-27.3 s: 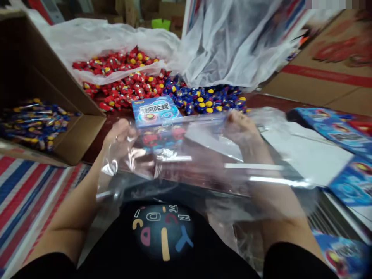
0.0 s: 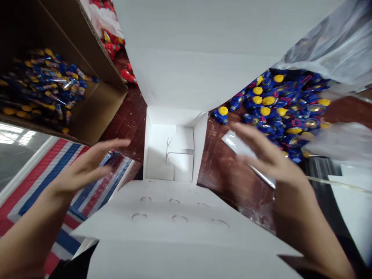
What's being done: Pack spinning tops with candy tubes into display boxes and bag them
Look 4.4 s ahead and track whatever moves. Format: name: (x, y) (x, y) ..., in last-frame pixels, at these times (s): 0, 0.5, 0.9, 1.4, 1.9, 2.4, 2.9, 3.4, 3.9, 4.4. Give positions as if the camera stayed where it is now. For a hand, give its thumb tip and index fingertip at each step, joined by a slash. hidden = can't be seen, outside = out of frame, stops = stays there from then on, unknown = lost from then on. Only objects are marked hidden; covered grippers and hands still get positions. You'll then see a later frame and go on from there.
white display box with turquoise insert: (173, 147) (189, 112) (185, 114) (183, 117) (175, 121) (168, 109) (157, 115) (156, 117) (147, 110) (146, 107)
left hand: (125, 169)/(137, 152) (153, 143)/(145, 131) (164, 130)/(146, 102) (178, 98)/(171, 99) (163, 95)/(162, 96) (182, 139)/(176, 116) (169, 133)/(162, 117) (167, 156)/(163, 136) (138, 116)/(137, 110) (96, 93)/(94, 92)
right hand: (228, 159)/(223, 134) (214, 149)/(216, 132) (204, 133)/(196, 132) (198, 135)/(211, 119) (195, 123)/(200, 111) (170, 88)/(176, 84) (159, 91)/(162, 89) (149, 120)/(150, 110) (173, 97)/(174, 84) (181, 100)/(176, 81)

